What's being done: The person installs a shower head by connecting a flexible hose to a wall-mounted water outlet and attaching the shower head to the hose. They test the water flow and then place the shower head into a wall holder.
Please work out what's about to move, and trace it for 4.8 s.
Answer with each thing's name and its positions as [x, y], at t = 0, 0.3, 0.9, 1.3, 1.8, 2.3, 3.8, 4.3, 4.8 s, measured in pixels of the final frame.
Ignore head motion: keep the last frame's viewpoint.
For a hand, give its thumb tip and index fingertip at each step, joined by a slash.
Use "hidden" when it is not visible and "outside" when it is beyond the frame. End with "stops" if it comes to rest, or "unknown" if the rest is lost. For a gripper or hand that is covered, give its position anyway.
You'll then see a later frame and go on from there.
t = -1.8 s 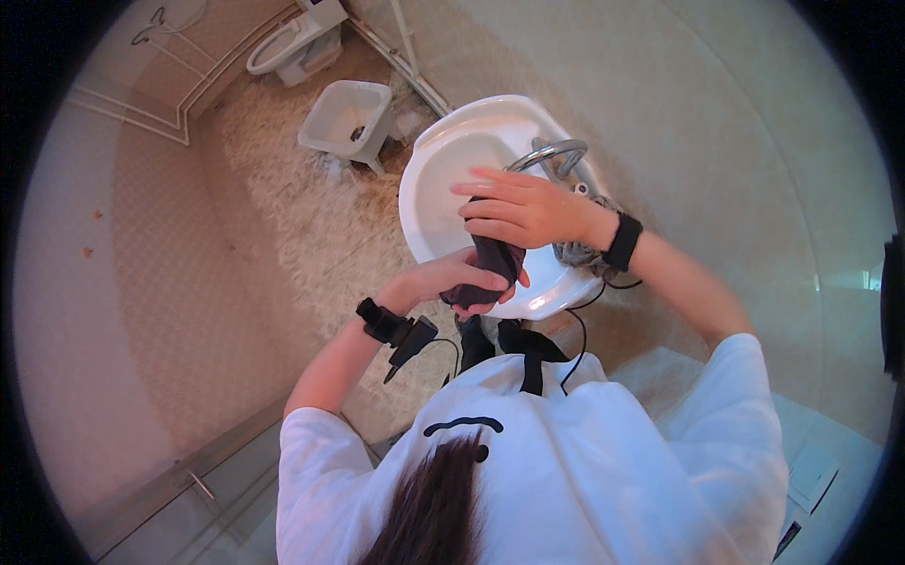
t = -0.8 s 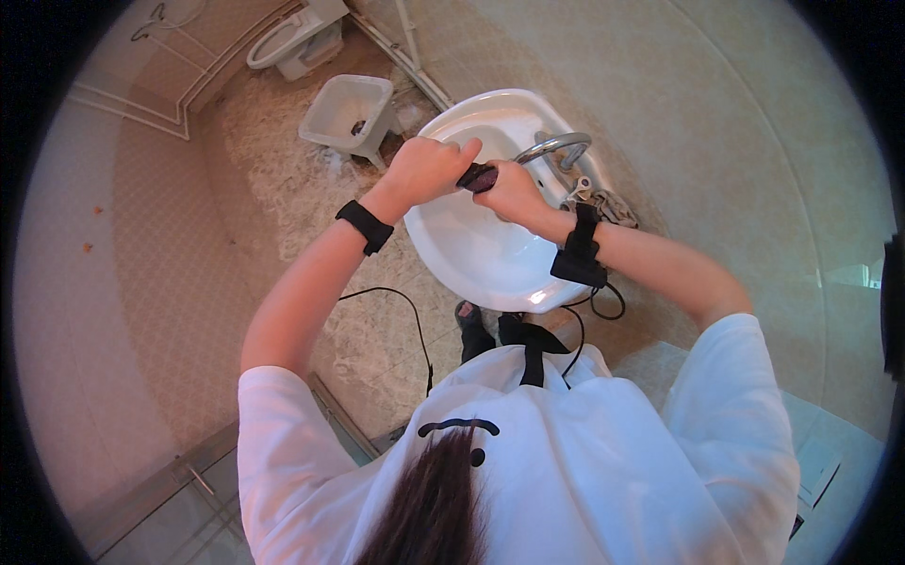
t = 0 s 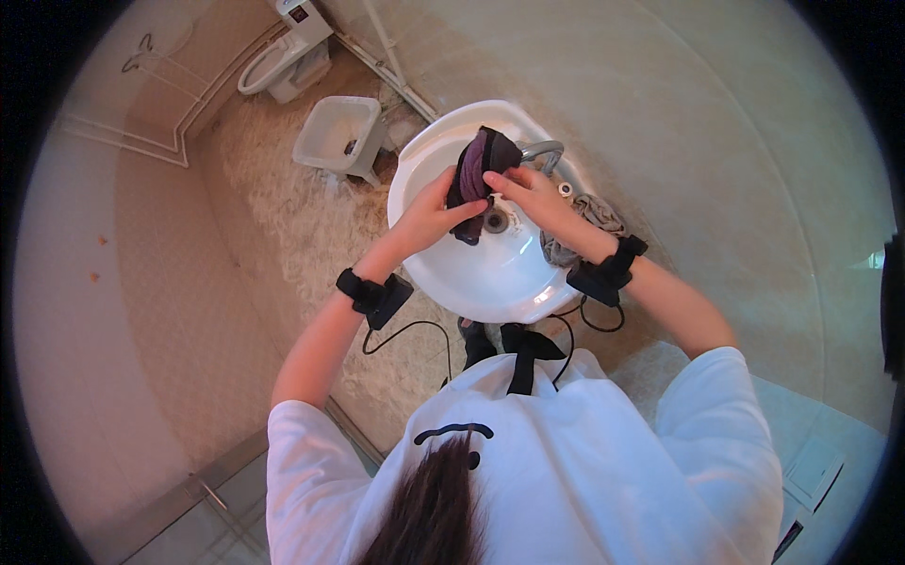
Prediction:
dark purple cloth: [478, 177] [499, 187] [535, 165] [530, 161] [530, 161] [530, 161] hidden hidden hidden
left hand: [484, 205]/[481, 174] [471, 203]/[478, 180] [485, 143]/[509, 125] [433, 190]/[440, 177] [258, 308]/[267, 310] [193, 282]/[199, 276] [150, 100]/[152, 100] [142, 89]/[144, 88] [136, 63]/[137, 62]
right hand: [492, 175]/[490, 185] [538, 166]/[522, 175] [553, 211]/[565, 199] [526, 213]/[530, 205] [320, 311]/[331, 303] [233, 199]/[235, 191] [202, 59]/[207, 58] [163, 21]/[166, 17] unknown

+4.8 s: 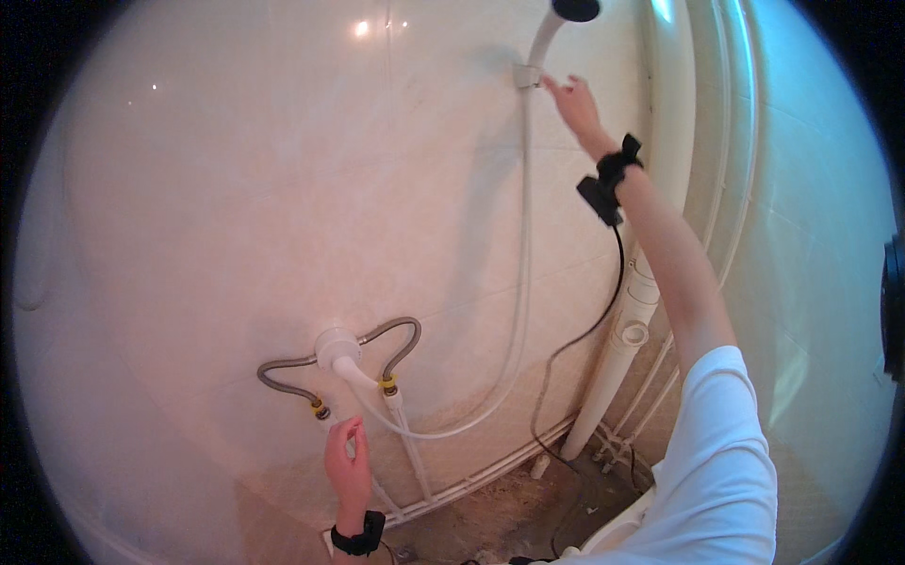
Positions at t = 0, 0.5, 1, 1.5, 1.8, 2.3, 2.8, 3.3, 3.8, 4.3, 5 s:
white shower head with hose: [552, 25] [560, 21] [534, 27] [544, 30] [562, 8] [553, 129] [569, 343] [613, 431] [684, 438] [664, 488] [648, 475]
left hand: [360, 435]/[357, 424] [353, 402]/[350, 394] [354, 401]/[354, 399] [347, 395]/[353, 398] [347, 396]/[353, 400] [341, 390]/[347, 395] [525, 405]/[519, 383] [606, 460]/[594, 442] [506, 455]/[506, 448] [354, 376]/[364, 372] [349, 371]/[365, 372]
right hand: [541, 82]/[570, 81] [539, 40]/[561, 40] [521, 40]/[534, 44] [528, 39]/[533, 45] [541, 15]/[545, 21] [566, 129]/[569, 148] [538, 394]/[541, 396] [574, 478]/[567, 469] [653, 456]/[653, 470] [635, 503]/[634, 517] [623, 491]/[621, 505]

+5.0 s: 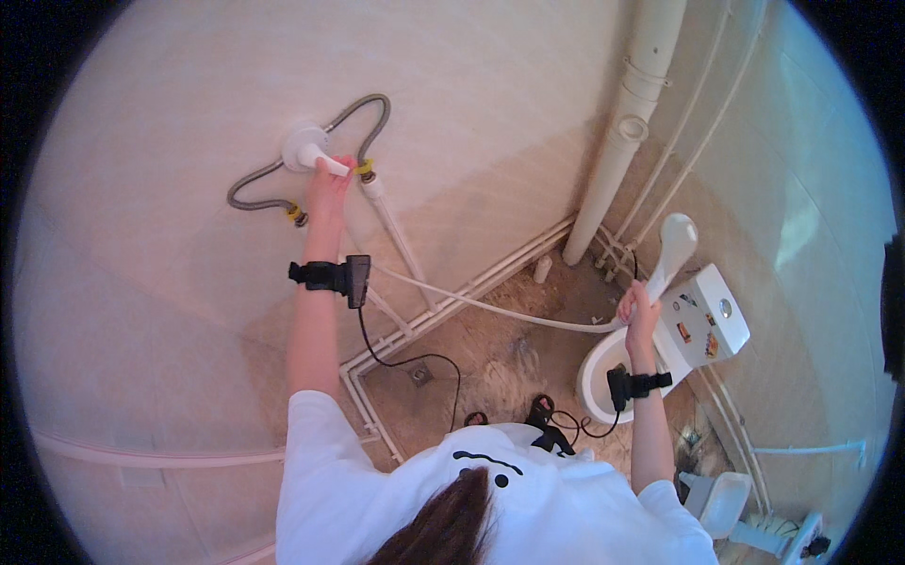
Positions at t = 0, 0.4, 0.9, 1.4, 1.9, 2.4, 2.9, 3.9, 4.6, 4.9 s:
white shower head with hose: [667, 261] [648, 254] [642, 243] [643, 243] [631, 236] [611, 227] [645, 243] [717, 258] [726, 286] [717, 278]
left hand: [317, 160]/[336, 159] [311, 161]/[331, 161] [311, 161]/[330, 162] [311, 162]/[329, 162] [304, 161]/[328, 161] [409, 302]/[415, 308] [428, 339]/[434, 343] [436, 360]/[435, 361] [438, 326]/[444, 326] [372, 255]/[369, 246]
right hand: [638, 281]/[636, 299] [625, 272]/[624, 291] [618, 261]/[617, 282] [619, 260]/[618, 279] [608, 253]/[608, 270] [590, 251]/[594, 270] [617, 243]/[615, 255] [701, 258]/[692, 273] [712, 287]/[702, 300] [702, 280]/[695, 293]

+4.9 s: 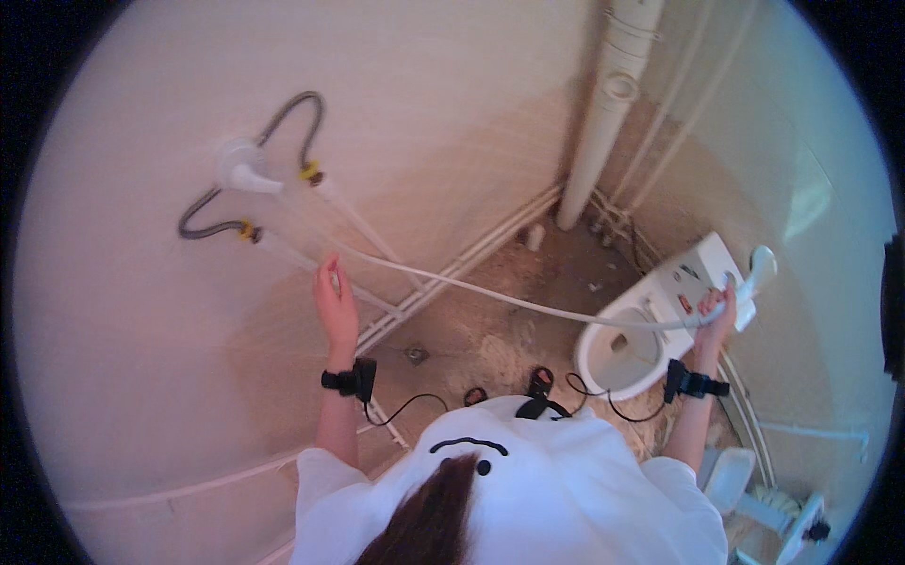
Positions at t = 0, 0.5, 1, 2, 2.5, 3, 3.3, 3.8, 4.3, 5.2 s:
white shower head with hose: [748, 284] [740, 267] [737, 262] [778, 259] [870, 346] [860, 418] [849, 426] [855, 440] [828, 262] [697, 189]
white shower mixer lever: [254, 181] [254, 181] [246, 197] [215, 166] stops
left hand: [343, 274]/[338, 262] [252, 208]/[224, 196] [249, 202]/[222, 192] [431, 308]/[435, 271] [465, 258]/[472, 231] [490, 289]/[478, 284] [498, 302]/[479, 290] [518, 279]/[500, 271] [460, 322]/[459, 286] [438, 386]/[433, 375]
right hand: [731, 284]/[723, 299] [722, 269]/[715, 286] [717, 266]/[710, 283] [784, 238]/[777, 248] [882, 335]/[875, 342] [865, 413]/[862, 413] [856, 425]/[850, 420] [865, 440]/[860, 441] [838, 260]/[825, 251] [679, 212]/[684, 232]

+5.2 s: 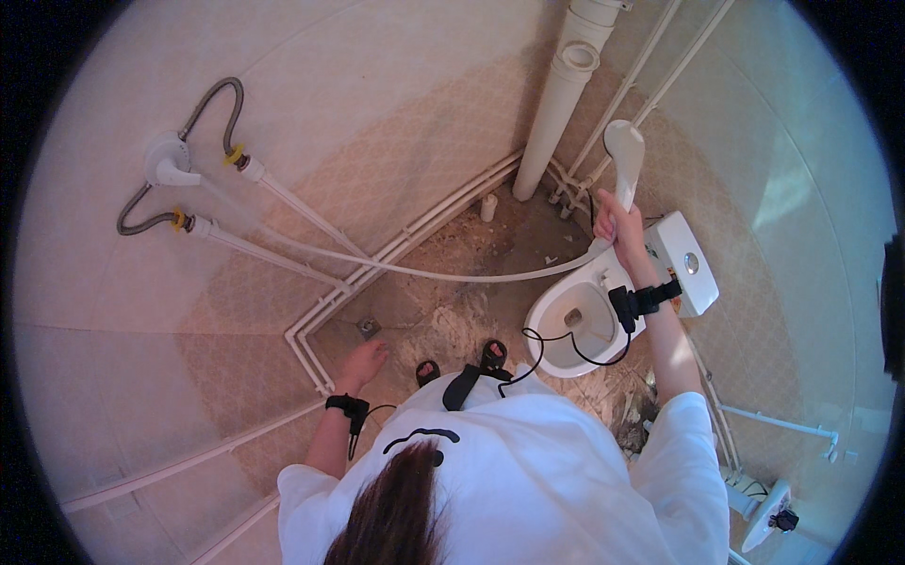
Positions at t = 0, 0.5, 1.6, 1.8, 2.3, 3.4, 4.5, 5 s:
white shower head with hose: [626, 169] [614, 159] [601, 174] [610, 179] [608, 190] [633, 208] [606, 194] [615, 195]
white shower mixer lever: [177, 175] [177, 175] [177, 175] [177, 175] [177, 175] [187, 182] [160, 197] [172, 189]
left hand: [386, 354]/[382, 345] [392, 353]/[389, 344] [376, 364]/[374, 357] [370, 362]/[368, 354] [348, 340]/[348, 336] [237, 189]/[234, 195] [200, 174]/[209, 177] [206, 173]/[210, 177]
right hand: [605, 193]/[611, 212] [598, 192]/[604, 208] [577, 186]/[581, 198] [583, 187]/[584, 197] [582, 188]/[580, 195] [610, 214]/[607, 228] [578, 204]/[575, 216] [587, 205]/[579, 219]

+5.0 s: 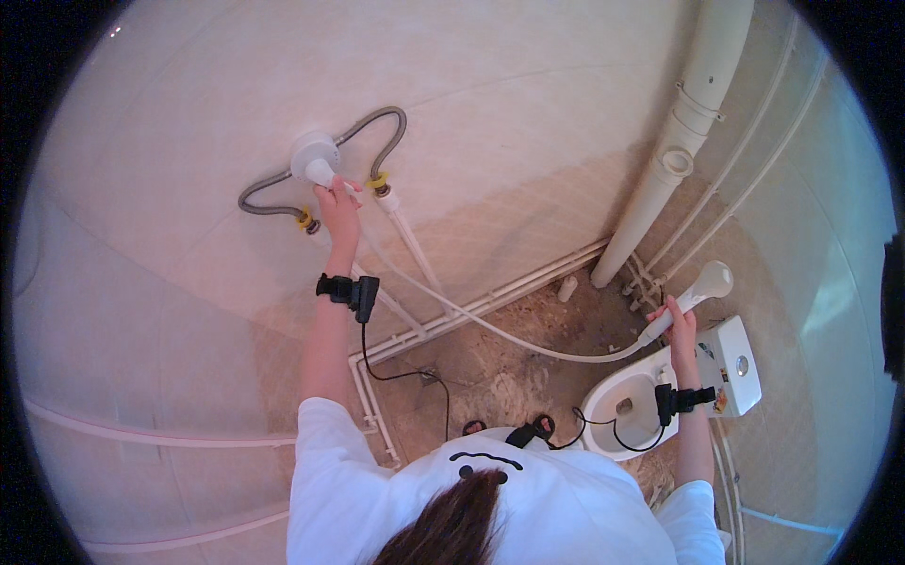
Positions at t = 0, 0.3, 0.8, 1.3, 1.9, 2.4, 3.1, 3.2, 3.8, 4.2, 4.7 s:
white shower head with hose: [699, 291] [700, 296] [695, 290] [695, 284] [690, 284] [687, 265] [643, 232] [639, 232] [607, 224] [583, 222] [566, 229]
left hand: [336, 177]/[337, 183] [332, 182]/[330, 189] [327, 180]/[329, 186] [324, 178]/[332, 188] [322, 184]/[315, 196] [321, 187]/[308, 196] [322, 181]/[311, 197] [321, 181]/[311, 198] [321, 182]/[311, 198] [324, 182]/[313, 200] [328, 183]/[317, 201]
right hand: [674, 297]/[664, 309] [675, 301]/[668, 312] [671, 296]/[663, 307] [669, 291]/[661, 301] [665, 291]/[658, 301] [670, 275]/[665, 287] [631, 250]/[630, 268] [627, 250]/[626, 268] [596, 246]/[599, 261] [576, 243]/[581, 260] [558, 241]/[564, 249]

